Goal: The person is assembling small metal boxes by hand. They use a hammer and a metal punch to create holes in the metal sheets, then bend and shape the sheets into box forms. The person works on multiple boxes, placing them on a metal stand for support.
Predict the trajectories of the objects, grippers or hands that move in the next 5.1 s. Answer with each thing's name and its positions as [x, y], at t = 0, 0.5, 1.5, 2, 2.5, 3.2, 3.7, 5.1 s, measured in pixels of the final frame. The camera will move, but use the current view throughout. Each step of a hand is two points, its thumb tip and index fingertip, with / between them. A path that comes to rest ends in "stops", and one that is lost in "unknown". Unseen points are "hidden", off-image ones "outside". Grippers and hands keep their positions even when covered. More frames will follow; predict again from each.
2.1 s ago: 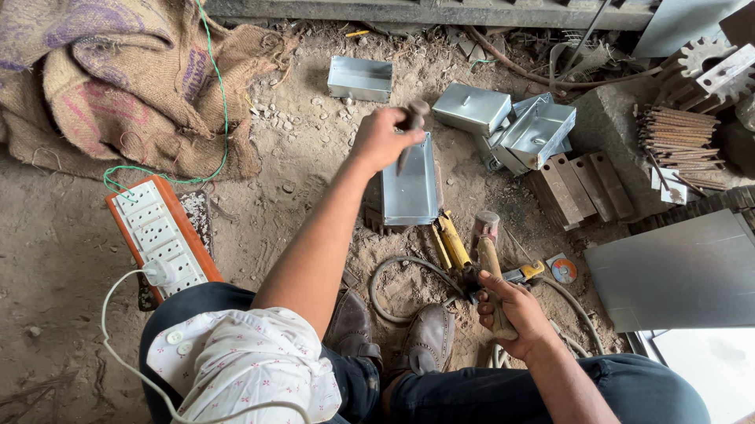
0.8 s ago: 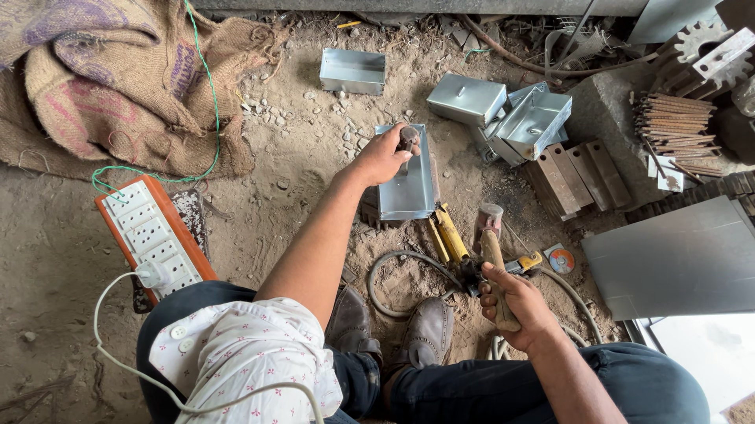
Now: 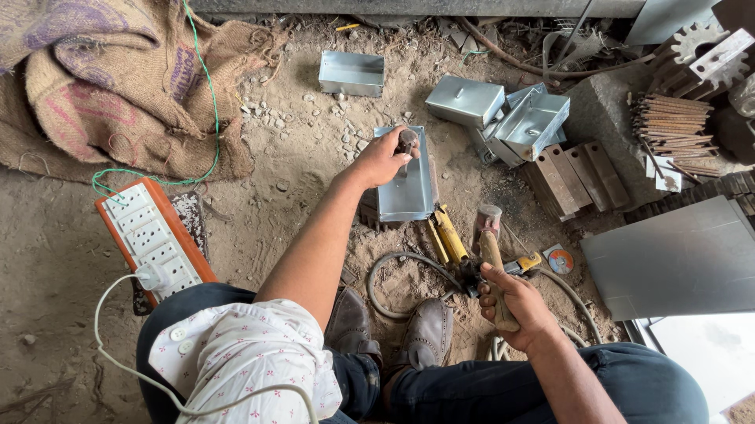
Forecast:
wooden-handled hammer: [493, 256] [493, 255] [494, 255] [495, 255] [509, 234] [633, 220] hidden [606, 160]
left hand: [408, 156]/[410, 134] [408, 156]/[405, 128] [413, 163]/[406, 145] [415, 165]/[406, 151] [416, 163]/[403, 152] [418, 164]/[406, 152] [423, 172]/[411, 160] [421, 167]/[409, 164]
right hand: [488, 266]/[485, 275] [489, 267]/[485, 275] [489, 266]/[485, 275] [490, 267]/[486, 275] [496, 273]/[498, 268] [584, 267]/[575, 262] [614, 176]/[602, 199] [580, 193]/[569, 220]

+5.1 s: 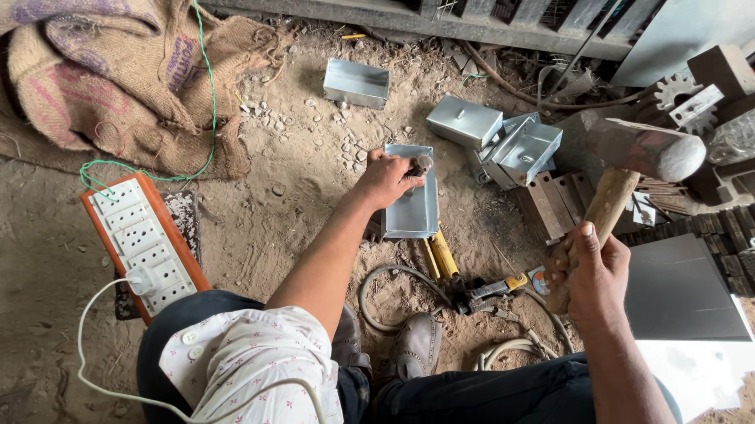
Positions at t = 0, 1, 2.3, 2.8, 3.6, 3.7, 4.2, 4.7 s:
wooden-handled hammer: [613, 194] hidden [683, 216] [621, 208] [539, 197] [549, 200] [632, 189] [452, 178]
right hand: [589, 223]/[572, 246] [497, 230]/[495, 242] [607, 242]/[602, 252] [654, 238]/[627, 239] [510, 237]/[515, 245] [518, 238]/[521, 247] [597, 230]/[577, 245] [464, 215]/[459, 230]

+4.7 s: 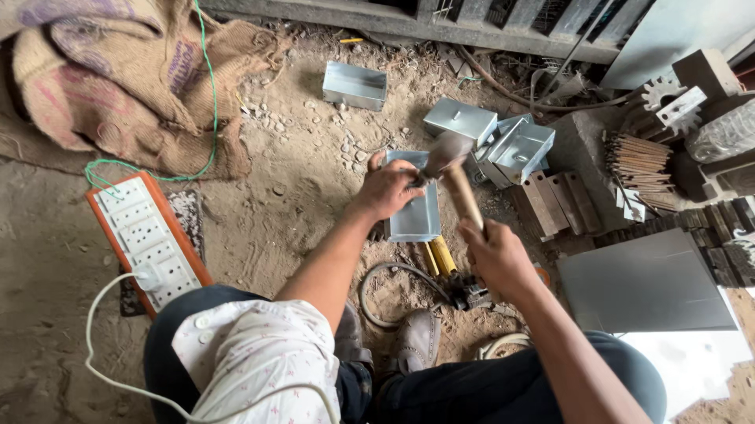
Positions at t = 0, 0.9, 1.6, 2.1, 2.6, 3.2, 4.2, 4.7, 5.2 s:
wooden-handled hammer: [460, 186] [595, 193] [524, 226] [444, 329] [401, 310] [413, 318] stops
metal punch: [419, 180] [416, 182] [408, 130] [385, 307] [328, 276] [337, 250] hidden hidden hidden
rectangular sheet-metal box: [413, 197] [413, 197] [413, 197] [413, 197] [413, 197] [408, 197] [424, 227] [416, 223] [426, 217]
left hand: [424, 196]/[424, 185] [420, 194]/[414, 182] [422, 128]/[426, 126] [388, 323]/[385, 314] [353, 313]/[351, 298] [348, 272]/[362, 258] [355, 193]/[373, 193] [349, 195]/[360, 194] [341, 198]/[330, 190]
right hand: [472, 222]/[467, 237] [569, 230]/[543, 243] [506, 245]/[502, 261] [455, 325]/[465, 316] [417, 327]/[419, 319] [387, 242]/[395, 238] [491, 203]/[451, 210] [478, 211]/[443, 212] [455, 224]/[468, 212]

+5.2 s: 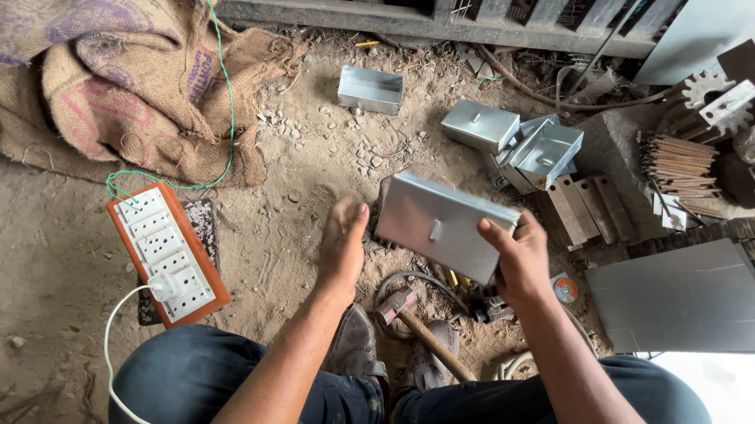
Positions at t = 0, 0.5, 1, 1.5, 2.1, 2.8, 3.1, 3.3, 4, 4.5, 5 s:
rectangular sheet-metal box: [446, 226] [403, 228] [410, 239] [411, 240] [411, 241] [418, 243] [412, 244] stops
left hand: [357, 205]/[346, 196] [379, 226]/[375, 210] [376, 229]/[380, 195] [377, 228]/[378, 195] [377, 228]/[377, 198] [383, 226]/[379, 190] [364, 229]/[393, 212] [356, 227]/[382, 211] [358, 225]/[382, 212] [361, 227]/[383, 212] [362, 225]/[388, 218]
right hand: [478, 232]/[492, 218] [418, 328]/[440, 271] [449, 263]/[445, 238] [463, 252]/[457, 238] [483, 234]/[484, 219] [451, 275]/[438, 240] [451, 276]/[441, 233] [451, 282]/[447, 229] [445, 265]/[438, 229] stops

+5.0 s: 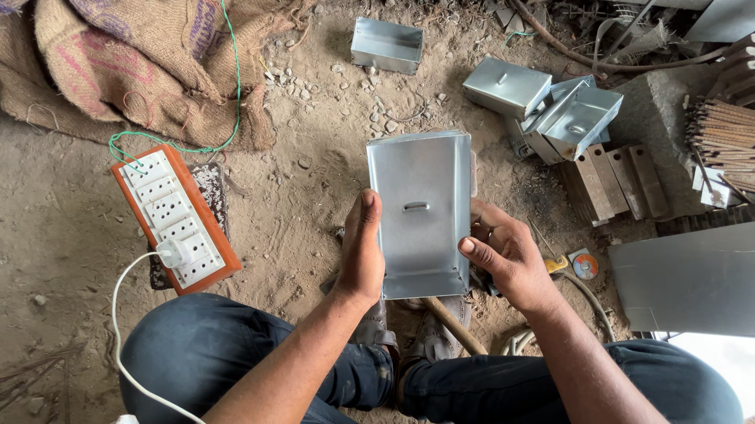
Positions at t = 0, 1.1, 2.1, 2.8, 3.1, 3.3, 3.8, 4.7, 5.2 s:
left hand: [369, 195]/[399, 188] [369, 196]/[398, 189] [365, 192]/[393, 177] [365, 192]/[391, 177] [368, 192]/[391, 177] [367, 193]/[393, 179] [367, 194]/[395, 189] [366, 195]/[390, 183] [364, 194]/[388, 175]
right hand: [460, 244]/[453, 205] [473, 251]/[450, 212] [473, 251]/[453, 214] [470, 252]/[452, 215] [470, 253]/[451, 217] [470, 254]/[448, 217] stops

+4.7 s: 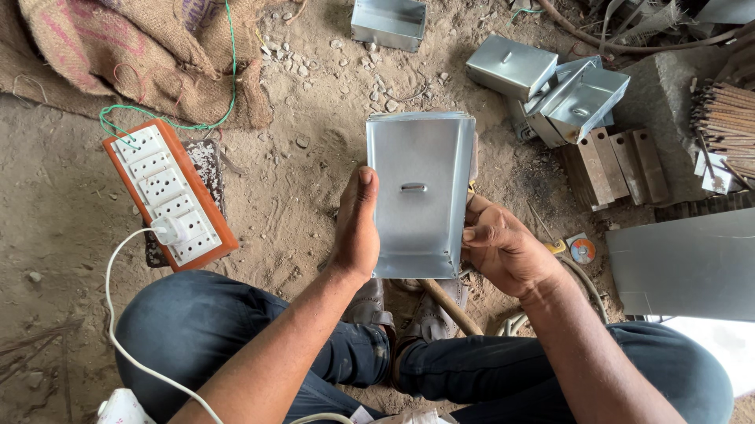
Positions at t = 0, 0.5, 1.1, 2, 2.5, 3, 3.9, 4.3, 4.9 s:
left hand: [366, 174]/[392, 162] [364, 173]/[390, 154] [358, 167]/[387, 149] [359, 166]/[378, 152] [358, 164]/[378, 149] [359, 168]/[384, 160] [357, 172]/[379, 151] stops

